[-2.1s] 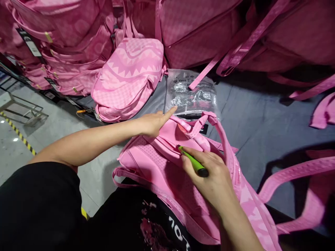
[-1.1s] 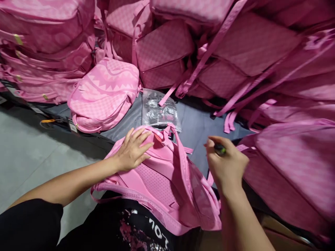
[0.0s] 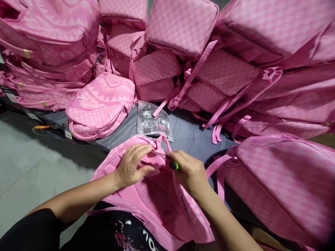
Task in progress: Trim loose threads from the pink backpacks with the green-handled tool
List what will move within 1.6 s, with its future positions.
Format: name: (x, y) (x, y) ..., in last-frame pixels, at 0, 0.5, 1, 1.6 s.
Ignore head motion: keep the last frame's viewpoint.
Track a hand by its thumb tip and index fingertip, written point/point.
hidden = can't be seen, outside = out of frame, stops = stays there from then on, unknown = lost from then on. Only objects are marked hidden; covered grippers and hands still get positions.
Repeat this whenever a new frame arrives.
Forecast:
pink backpack: (154, 190) (144, 193) (143, 190) (146, 188)
green-handled trimming tool: (174, 165) (163, 171) (145, 161) (140, 160)
small black card: (162, 154) (150, 162) hidden hidden
left hand: (152, 167)/(152, 153) (127, 163)/(127, 156) (130, 164)/(121, 146) (129, 161)/(121, 145)
right hand: (175, 159)/(166, 156) (166, 165)/(156, 165) (150, 162)/(146, 164) (139, 159)/(141, 160)

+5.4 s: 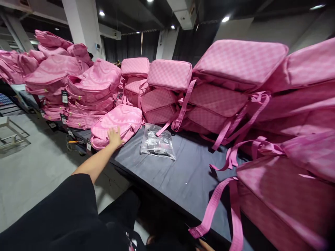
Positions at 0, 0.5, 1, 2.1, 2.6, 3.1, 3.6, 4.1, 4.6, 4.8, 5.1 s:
pink backpack: (118, 125) (115, 118) (116, 161) (144, 184) (148, 184) (151, 179) (154, 180) (152, 176) (150, 171) (148, 171) (145, 175)
green-handled trimming tool: hidden (175, 220) (151, 184) (194, 244) (166, 195) (165, 200) (176, 197) (192, 179) (184, 181) (176, 181) (172, 181)
left hand: (128, 141)/(122, 130) (101, 126)/(99, 128) (82, 160)/(95, 162) (118, 170)/(114, 159) (174, 175)/(180, 171) (175, 183)/(171, 173) (167, 177)/(172, 166) (167, 172)/(168, 171) (168, 177)/(167, 170) (167, 177)/(168, 170) (167, 174)/(168, 171)

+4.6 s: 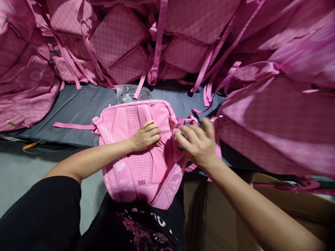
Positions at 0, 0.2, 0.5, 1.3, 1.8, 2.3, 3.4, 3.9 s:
pink backpack: (142, 153) (141, 153) (141, 156) (141, 156) (139, 157) (140, 153) (152, 149) (143, 155)
green-handled trimming tool: (181, 144) (171, 146) (166, 145) (168, 146) (168, 145) (172, 147) (160, 142) hidden
left hand: (162, 145)/(159, 138) (162, 146)/(159, 137) (159, 142)/(159, 137) (124, 115)/(117, 110) (92, 111)/(94, 115) (83, 142)/(80, 134) (149, 139)/(152, 139) (155, 120)/(153, 106)
right hand: (178, 135)/(174, 132) (168, 138)/(164, 138) (163, 139)/(162, 140) (167, 137)/(161, 137) (168, 137)/(162, 138) (175, 142)/(170, 141) (162, 136)/(157, 138) (163, 138)/(164, 137)

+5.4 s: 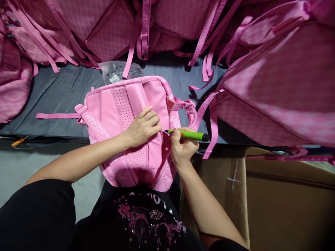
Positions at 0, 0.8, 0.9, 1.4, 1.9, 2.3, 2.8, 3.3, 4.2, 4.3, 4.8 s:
pink backpack: (131, 132) (131, 131) (131, 131) (126, 140) (135, 180) (166, 177) (163, 166) (161, 163) (159, 157) (160, 158) (161, 156)
green-handled trimming tool: (187, 135) (183, 132) (181, 132) (181, 136) (190, 197) (188, 166) (183, 166) (188, 150) (181, 108) (181, 109) (190, 137)
left hand: (161, 129)/(156, 129) (159, 126)/(156, 127) (160, 127)/(155, 127) (149, 123)/(145, 122) unknown
right hand: (173, 130)/(173, 133) (168, 128)/(171, 131) (168, 128)/(171, 130) (170, 133)/(172, 132) (175, 183)/(164, 173) (174, 156)/(176, 152) (171, 163)/(174, 150) (179, 148)/(178, 136) (164, 128)/(173, 105) (164, 128)/(172, 105) (181, 138)/(177, 131)

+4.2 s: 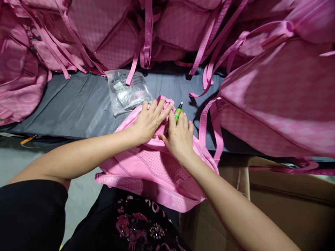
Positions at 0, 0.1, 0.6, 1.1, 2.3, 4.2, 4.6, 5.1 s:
pink backpack: (156, 160) (156, 161) (157, 158) (157, 158) (143, 165) (132, 155) (133, 158) (131, 151)
green-handled trimming tool: (178, 114) (178, 114) (184, 140) (173, 141) (137, 149) (114, 147) (137, 121) (154, 100)
left hand: (157, 131)/(172, 104) (158, 129)/(171, 104) (157, 122)/(169, 105) (158, 121)/(169, 105) (113, 142)/(120, 120) (104, 137)/(113, 116) stops
right hand: (162, 132)/(170, 111) (162, 132)/(170, 111) (176, 141)/(173, 134) (167, 141)/(160, 138) (133, 150)/(129, 145) (110, 149)/(109, 143) (151, 110)/(145, 106) (138, 103)/(136, 101)

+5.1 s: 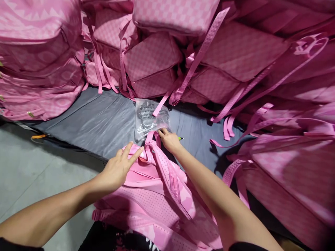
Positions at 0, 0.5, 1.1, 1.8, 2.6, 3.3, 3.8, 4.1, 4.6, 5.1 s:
pink backpack: (154, 195) (150, 201) (151, 219) (149, 241) (151, 212) (151, 204) outside hidden hidden hidden
green-handled trimming tool: (179, 139) (186, 139) (182, 157) (173, 209) (170, 183) (264, 229) hidden hidden hidden outside
small black card: hidden (163, 131) (172, 164) (147, 190) hidden hidden hidden hidden hidden hidden
left hand: (124, 167)/(141, 149) (125, 163)/(140, 149) (135, 173)/(144, 150) (135, 196)/(136, 186) (122, 186)/(116, 161) (116, 183)/(114, 168) outside unknown
right hand: (162, 136)/(159, 132) (164, 133)/(162, 134) (182, 169)/(170, 167) (160, 195)/(154, 196) (142, 181)/(141, 185) unknown

